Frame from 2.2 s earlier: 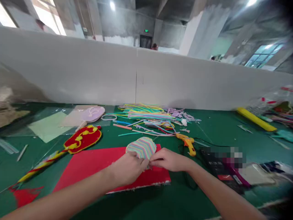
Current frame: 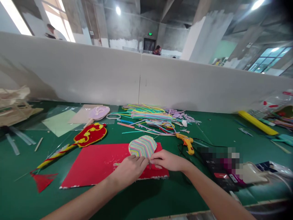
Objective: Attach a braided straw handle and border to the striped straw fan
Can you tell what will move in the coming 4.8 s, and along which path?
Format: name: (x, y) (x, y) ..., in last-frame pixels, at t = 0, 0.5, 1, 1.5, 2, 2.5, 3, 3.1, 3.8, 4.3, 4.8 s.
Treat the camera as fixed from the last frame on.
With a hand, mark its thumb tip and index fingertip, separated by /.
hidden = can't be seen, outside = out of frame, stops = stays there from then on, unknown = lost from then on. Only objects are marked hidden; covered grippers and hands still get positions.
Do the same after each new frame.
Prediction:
pastel twisted straw braid: (149, 161) (150, 156) (148, 151) (149, 151) (146, 154) (150, 153) (147, 155) (147, 155) (148, 151) (147, 147) (149, 146)
left hand: (141, 165)/(144, 165) (142, 162)/(148, 155) (143, 154)/(147, 155) (143, 154)/(146, 153) (145, 151)/(142, 159) (144, 156)/(145, 156) (145, 155)/(143, 164) (145, 156)/(142, 163) (140, 155)/(143, 156) (142, 140)/(144, 146) (143, 149)/(144, 150)
right hand: (150, 161)/(154, 169) (152, 158)/(151, 163) (148, 152)/(156, 160) (150, 151)/(156, 158) (151, 153)/(148, 154) (151, 152)/(156, 160) (153, 155)/(148, 155) (152, 156)/(147, 156) (149, 151)/(153, 161) (151, 149)/(152, 156) (152, 146)/(158, 156)

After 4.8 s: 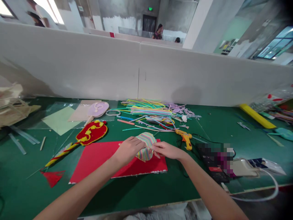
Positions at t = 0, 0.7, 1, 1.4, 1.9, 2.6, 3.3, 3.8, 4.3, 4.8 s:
pastel twisted straw braid: (149, 146) (146, 153) (147, 151) (148, 153) (145, 152) (148, 150) (145, 149) (145, 153) (148, 153) (145, 151)
left hand: (143, 148)/(144, 149) (142, 153)/(142, 161) (142, 153)/(142, 156) (143, 155)/(143, 156) (137, 154)/(138, 159) (143, 152)/(142, 149) (143, 152)/(141, 158) (141, 156)/(142, 156) (141, 155)/(143, 156) (144, 152)/(141, 159)
right hand: (152, 147)/(157, 156) (152, 152)/(148, 156) (149, 152)/(150, 157) (150, 154)/(150, 160) (149, 155)/(150, 160) (150, 152)/(154, 157) (151, 150)/(147, 153) (149, 155)/(152, 161) (150, 155)/(153, 161) (153, 151)/(148, 152)

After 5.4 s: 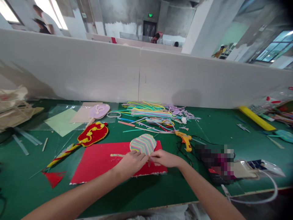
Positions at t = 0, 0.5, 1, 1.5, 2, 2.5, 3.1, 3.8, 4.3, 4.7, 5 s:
left hand: (142, 161)/(144, 161) (142, 160)/(143, 161) (143, 159)/(142, 165) (144, 158)/(143, 161) (141, 155)/(143, 156) (145, 160)/(145, 160) (146, 157)/(143, 164) (144, 157)/(144, 158) (142, 158)/(144, 161) (149, 156)/(144, 162) (144, 158)/(146, 157)
right hand: (149, 158)/(153, 165) (150, 159)/(153, 165) (149, 158)/(149, 162) (150, 156)/(149, 160) (149, 152)/(152, 161) (150, 159)/(154, 166) (150, 158)/(149, 161) (151, 156)/(153, 164) (151, 157)/(152, 162) (152, 158)/(149, 157) (150, 155)/(154, 162)

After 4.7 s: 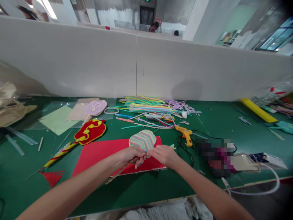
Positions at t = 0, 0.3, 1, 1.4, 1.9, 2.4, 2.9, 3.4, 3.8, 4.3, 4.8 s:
pastel twisted straw braid: (146, 153) (148, 153) (148, 153) (146, 154) (148, 149) (149, 151) (148, 151) (146, 146) (143, 143) (143, 137) (148, 147)
left hand: (149, 153)/(144, 159) (143, 155)/(145, 154) (141, 155)/(144, 158) (148, 152)/(144, 160) (144, 150)/(145, 147) (144, 151)/(147, 150) (148, 150)/(145, 158) (143, 148)/(143, 146) (136, 146)/(133, 149) (139, 139)/(138, 135) (147, 149)/(148, 151)
right hand: (152, 155)/(149, 154) (149, 152)/(154, 158) (150, 153)/(155, 158) (153, 153)/(150, 156) (150, 148)/(154, 156) (152, 151)/(154, 158) (155, 152)/(151, 152) (154, 146)/(155, 151) (165, 142)/(166, 148) (163, 139)/(165, 146) (155, 148)/(160, 155)

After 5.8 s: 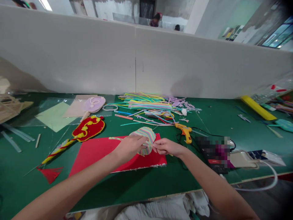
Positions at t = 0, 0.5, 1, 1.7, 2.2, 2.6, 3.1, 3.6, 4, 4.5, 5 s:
pastel twisted straw braid: (146, 144) (147, 147) (146, 145) (145, 147) (144, 147) (145, 147) (145, 147) (142, 148) (141, 151) (142, 151) (139, 147)
left hand: (144, 145)/(147, 143) (145, 148)/(148, 147) (146, 147)/(145, 154) (144, 150)/(146, 149) (146, 151)/(145, 152) (145, 146)/(143, 153) (147, 145)/(143, 152) (144, 150)/(144, 152) (145, 150)/(145, 155) (149, 147)/(147, 154) (142, 150)/(143, 151)
right hand: (153, 145)/(156, 152) (156, 149)/(157, 156) (155, 145)/(152, 147) (152, 148)/(155, 156) (152, 151)/(153, 158) (152, 146)/(150, 149) (150, 147)/(152, 151) (152, 149)/(154, 158) (151, 151)/(154, 155) (154, 148)/(150, 148) (151, 148)/(151, 157)

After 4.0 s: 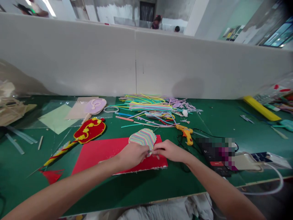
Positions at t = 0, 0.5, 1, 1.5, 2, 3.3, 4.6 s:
pastel twisted straw braid: (142, 153) (142, 153) (140, 149) (137, 148) (136, 157) (136, 151) (135, 151)
right hand: (152, 153)/(155, 158) (155, 151)/(151, 150) (151, 150)/(151, 159) (152, 152)/(157, 157) (156, 154)/(151, 152) (151, 154)/(155, 160) (150, 154)/(155, 160)

